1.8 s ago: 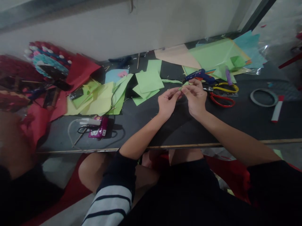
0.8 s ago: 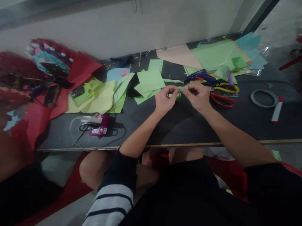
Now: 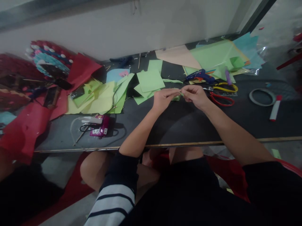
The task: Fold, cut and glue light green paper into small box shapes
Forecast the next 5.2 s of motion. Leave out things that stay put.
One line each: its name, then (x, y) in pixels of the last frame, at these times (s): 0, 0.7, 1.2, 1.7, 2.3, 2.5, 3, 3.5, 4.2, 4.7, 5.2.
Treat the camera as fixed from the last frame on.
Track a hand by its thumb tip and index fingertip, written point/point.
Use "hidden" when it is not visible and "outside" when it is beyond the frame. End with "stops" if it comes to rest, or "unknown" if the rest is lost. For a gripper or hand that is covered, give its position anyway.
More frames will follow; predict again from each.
right hand: (182, 91)/(182, 95) (182, 90)/(184, 96) (180, 90)/(181, 90) (175, 94)/(178, 92) (178, 94)/(177, 92) (177, 93)/(177, 94) (178, 89)/(178, 91) (177, 90)/(177, 89) (176, 92)/(178, 94) (177, 90)/(178, 91) (181, 88)/(180, 92)

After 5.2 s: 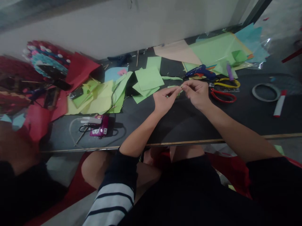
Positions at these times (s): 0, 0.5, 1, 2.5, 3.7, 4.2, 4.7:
narrow light green paper strip: (181, 89) (181, 91) (177, 91) (180, 87) (177, 84) (180, 83) (179, 85)
left hand: (182, 87)/(181, 89) (176, 92)/(179, 90) (172, 90)/(177, 89) (183, 89)/(180, 89) (177, 85)/(173, 88) (173, 79)/(168, 93) (178, 88)/(177, 90)
right hand: (181, 86)/(180, 89) (181, 75)/(174, 89) (171, 86)/(179, 96) (181, 86)/(177, 87) (181, 86)/(181, 83) (183, 81)/(185, 82) (180, 84)/(183, 83)

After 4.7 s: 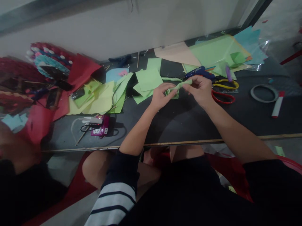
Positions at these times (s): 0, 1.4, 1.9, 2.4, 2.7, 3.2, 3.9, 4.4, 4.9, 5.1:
narrow light green paper strip: (179, 86) (176, 87) (174, 104) (176, 105) (175, 106) (176, 105) (174, 101) (174, 94) (170, 93) (171, 92)
left hand: (178, 89)/(176, 91) (171, 86)/(167, 88) (165, 101)/(167, 104) (172, 105)/(174, 107) (170, 106)/(173, 108) (170, 105)/(173, 107) (173, 103)/(172, 105) (174, 94)/(173, 102) (171, 92)/(173, 95) (173, 93)/(174, 97)
right hand: (179, 85)/(183, 84) (187, 83)/(183, 86) (180, 103)/(178, 107) (177, 104)/(175, 107) (176, 106)/(175, 108) (174, 109)/(174, 108) (174, 103)/(171, 102) (173, 93)/(173, 92) (170, 96)/(167, 95) (173, 93)/(169, 92)

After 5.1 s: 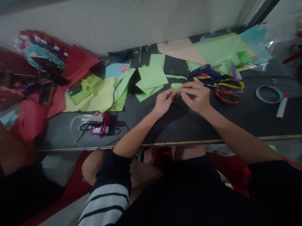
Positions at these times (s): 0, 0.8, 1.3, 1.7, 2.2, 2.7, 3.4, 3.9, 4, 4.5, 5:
narrow light green paper strip: (176, 90) (178, 93) (178, 88) (176, 91) (176, 94) (179, 91) (178, 92) (177, 99) (177, 99) (179, 98) (179, 96)
left hand: (178, 91)/(179, 95) (175, 94)/(175, 94) (175, 92)/(172, 88) (176, 94)/(173, 90) (175, 92)/(173, 93) (176, 96)/(176, 88) (175, 95)/(174, 87) (176, 109)/(173, 105) (176, 107)/(171, 102) (174, 101)/(171, 100) (175, 98)/(172, 100)
right hand: (179, 91)/(174, 90) (177, 92)/(177, 94) (183, 87)/(182, 87) (176, 90)/(179, 91) (174, 93)/(177, 94) (176, 95)/(177, 85) (176, 97)/(175, 83) (186, 90)/(179, 87) (187, 90)/(180, 89) (186, 94)/(181, 96) (183, 89)/(183, 79)

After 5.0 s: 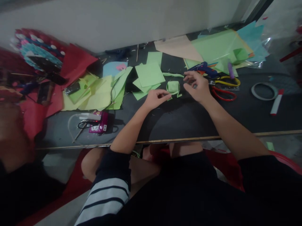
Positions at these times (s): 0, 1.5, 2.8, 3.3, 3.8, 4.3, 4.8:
narrow light green paper strip: (176, 94) (173, 98) (172, 104) (172, 104) (172, 104) (173, 101) (171, 89)
blue hot glue gun: (201, 68) (201, 68) (203, 61) (202, 71) (200, 73) (200, 71) (207, 54)
left hand: (172, 96)/(169, 98) (171, 101)/(168, 100) (168, 91)/(169, 83) (175, 96)/(174, 86) (175, 93)/(173, 85) (171, 105)/(171, 106) (170, 90)/(167, 93)
right hand: (180, 87)/(179, 77) (179, 94)/(181, 68) (196, 72)/(202, 66) (198, 73)/(206, 62) (189, 85)/(189, 74) (195, 79)/(204, 74) (199, 67)/(205, 64)

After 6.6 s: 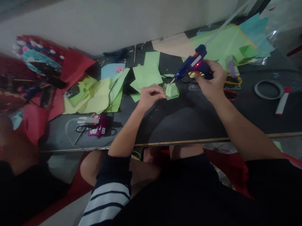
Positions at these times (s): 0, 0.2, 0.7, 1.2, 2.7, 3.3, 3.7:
blue hot glue gun: (193, 63) (208, 53) (206, 64) stops
left hand: (168, 97)/(163, 96) (165, 95)/(160, 94) (169, 93)/(160, 95) (162, 78)/(157, 93) (174, 95)/(163, 95) (169, 89)/(163, 95) (168, 87)/(164, 96)
right hand: (191, 74)/(195, 62) (198, 69)/(215, 55) (170, 99)/(174, 72) (166, 90)/(172, 81) (175, 87)/(181, 88) (172, 90)/(179, 90) (170, 87)/(176, 88)

